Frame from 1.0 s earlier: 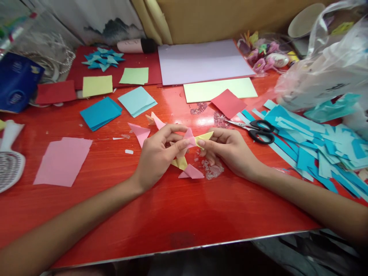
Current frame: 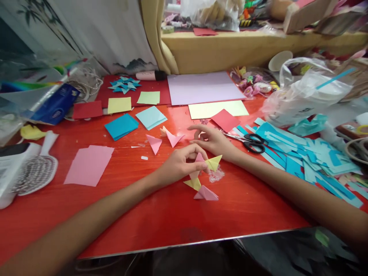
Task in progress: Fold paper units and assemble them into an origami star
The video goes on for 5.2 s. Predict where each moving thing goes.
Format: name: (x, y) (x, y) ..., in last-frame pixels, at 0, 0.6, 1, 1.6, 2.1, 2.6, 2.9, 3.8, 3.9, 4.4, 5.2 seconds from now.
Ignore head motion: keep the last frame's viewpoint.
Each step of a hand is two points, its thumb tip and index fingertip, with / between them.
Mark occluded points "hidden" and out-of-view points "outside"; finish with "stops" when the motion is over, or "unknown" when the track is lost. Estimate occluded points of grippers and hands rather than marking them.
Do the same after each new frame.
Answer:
partly assembled pink and yellow origami star: (201, 176) (199, 178) (197, 167) (198, 174) (197, 175) (188, 155) stops
pink folded paper unit: (173, 139) (169, 149) (189, 125) (189, 135) (191, 138) (199, 138) (191, 148) (200, 136) (198, 134) (202, 137) (200, 138)
left hand: (211, 164)/(206, 162) (210, 164)/(207, 162) (205, 155)/(201, 155) (205, 160)/(204, 159) (205, 159)/(204, 160) (189, 146)/(188, 140) (185, 144)/(183, 139) (187, 142)/(182, 134) (187, 142)/(183, 133) (187, 143)/(185, 135) (188, 144)/(186, 137)
right hand: (192, 140)/(187, 132) (184, 147)/(172, 143) (189, 126)/(189, 127) (193, 132)/(197, 120) (192, 137)/(191, 132) (195, 143)/(186, 135) (196, 150)/(186, 140) (201, 130)/(202, 131) (201, 132)/(201, 129) (200, 132)/(198, 129) (195, 141)/(193, 131)

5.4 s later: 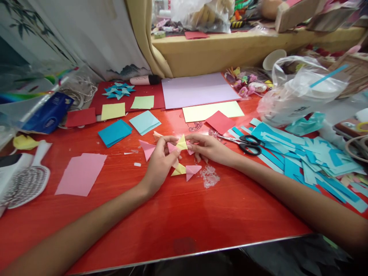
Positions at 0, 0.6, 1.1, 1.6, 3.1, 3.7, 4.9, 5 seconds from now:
partly assembled pink and yellow origami star: (181, 158) (182, 156) (188, 146) (188, 153) stops
pink folded paper unit: (191, 148) (202, 130) (211, 119) (202, 155) (196, 156) (196, 156) (200, 158) (201, 158)
left hand: (180, 149)/(178, 142) (180, 147)/(178, 138) (183, 148)/(180, 148) (187, 152)/(188, 154) (188, 153)/(189, 154) stops
right hand: (187, 146)/(182, 144) (195, 135)/(195, 121) (205, 121)/(206, 121) (205, 154)/(196, 156) (204, 157)/(202, 159) (208, 160)/(199, 156) (203, 161)/(195, 157) (203, 161)/(195, 158)

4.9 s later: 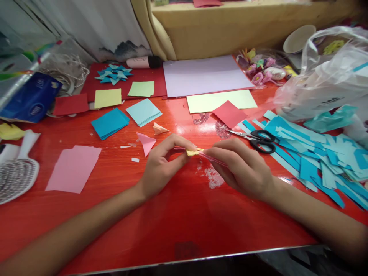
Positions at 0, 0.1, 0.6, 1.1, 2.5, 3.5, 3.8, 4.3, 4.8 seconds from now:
partly assembled pink and yellow origami star: (193, 152) (194, 153) (194, 154) (196, 155) (198, 156) (199, 169) stops
pink folded paper unit: (208, 157) (209, 158) (208, 159) (207, 159) (221, 150) (207, 151) (207, 151) (206, 147) (204, 151)
left hand: (192, 153)/(197, 153) (193, 154)/(198, 153) (193, 154)/(196, 152) (193, 157)/(198, 155) (194, 157)/(199, 150) (198, 153)/(198, 148) (198, 153)/(198, 149) (196, 151)/(195, 155) (199, 154)/(192, 163)
right hand: (212, 161)/(202, 156) (211, 161)/(203, 158) (217, 162)/(204, 160) (214, 163)/(204, 164) (209, 157)/(208, 156) (201, 149)/(204, 158) (201, 149)/(203, 157) (200, 148)/(211, 158) (201, 145)/(207, 160)

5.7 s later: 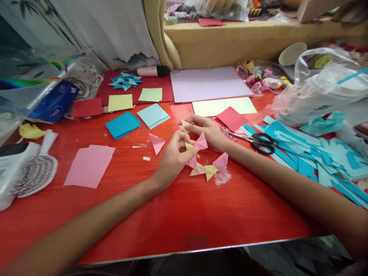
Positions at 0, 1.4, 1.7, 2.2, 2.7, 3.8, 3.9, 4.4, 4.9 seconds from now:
partly assembled pink and yellow origami star: (202, 159) (206, 159) (207, 158) (198, 154) (198, 153) (197, 163) (198, 168) stops
pink folded paper unit: (201, 142) (199, 145) (199, 141) (188, 139) (188, 141) (189, 147) (190, 150) (195, 146) (195, 144)
pink folded paper unit: (156, 143) (156, 143) (156, 143) (156, 143) hidden (220, 134) (221, 129) (217, 126) (217, 142)
peach folded paper unit: (185, 124) (224, 140) (227, 131) (226, 122) (207, 129) stops
left hand: (200, 147)/(189, 145) (205, 149)/(202, 148) (203, 144)/(203, 150) (189, 138)/(190, 123) unknown
right hand: (185, 125)/(188, 129) (219, 148)/(223, 140) (224, 136)/(223, 130) (227, 124)/(224, 123) (221, 130)/(221, 121) (228, 129)/(227, 134) (230, 126)/(228, 132) (226, 127)/(221, 123) (215, 142)/(212, 135)

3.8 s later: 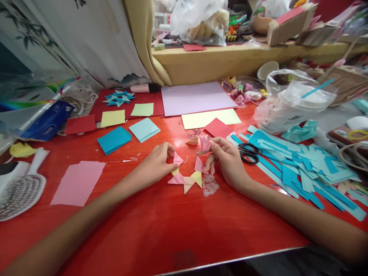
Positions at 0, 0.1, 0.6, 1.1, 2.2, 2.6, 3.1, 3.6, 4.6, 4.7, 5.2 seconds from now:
partly assembled pink and yellow origami star: (186, 175) (187, 180) (188, 177) (187, 178) (189, 169) (186, 171) (186, 171) (188, 172) (195, 180) (202, 182) (195, 185)
pink folded paper unit: (178, 159) (179, 162) (183, 158) (182, 156) (183, 172) (183, 172) (184, 174) (185, 174) (189, 175) (194, 171) (187, 165)
pink folded paper unit: (204, 146) (206, 141) (202, 139) (201, 154) (211, 159) (203, 171) (203, 171) (195, 171) (212, 170) (219, 163) (201, 159)
left hand: (179, 163)/(175, 156) (179, 163)/(178, 154) (184, 160)/(183, 160) (184, 160)/(181, 158) (183, 172)/(186, 171) (184, 173)/(185, 172) (184, 174)/(187, 173) (184, 175)/(188, 174) (193, 178)/(195, 177) (197, 177)/(198, 177) (192, 170)/(189, 180)
right hand: (210, 141)/(211, 146) (212, 138)/(212, 143) (209, 140)/(205, 135) (198, 154)/(197, 147) (209, 165)/(204, 163) (205, 172)/(199, 174) (204, 171)/(197, 175) (209, 177)/(195, 180) (208, 173)/(204, 172) (209, 170)/(207, 167) (194, 164)/(198, 167)

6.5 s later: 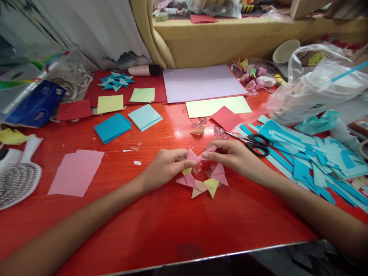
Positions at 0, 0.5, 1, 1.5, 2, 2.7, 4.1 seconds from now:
pink folded paper unit: (192, 156) (194, 158) (193, 158) (194, 160) stops
pink folded paper unit: (209, 152) (211, 153) (210, 153) (212, 155) (213, 159) (215, 164) (211, 156)
left hand: (198, 162)/(191, 171) (198, 164)/(194, 174) (198, 164)/(194, 173) (199, 166)/(197, 175) (197, 166)/(197, 167) (196, 166)/(196, 164) (192, 161)/(193, 165)
right hand: (202, 155)/(205, 163) (203, 156)/(206, 164) (203, 157)/(205, 166) (204, 159)/(204, 165) (207, 161)/(204, 165) (217, 161)/(206, 165) (207, 160)/(208, 168)

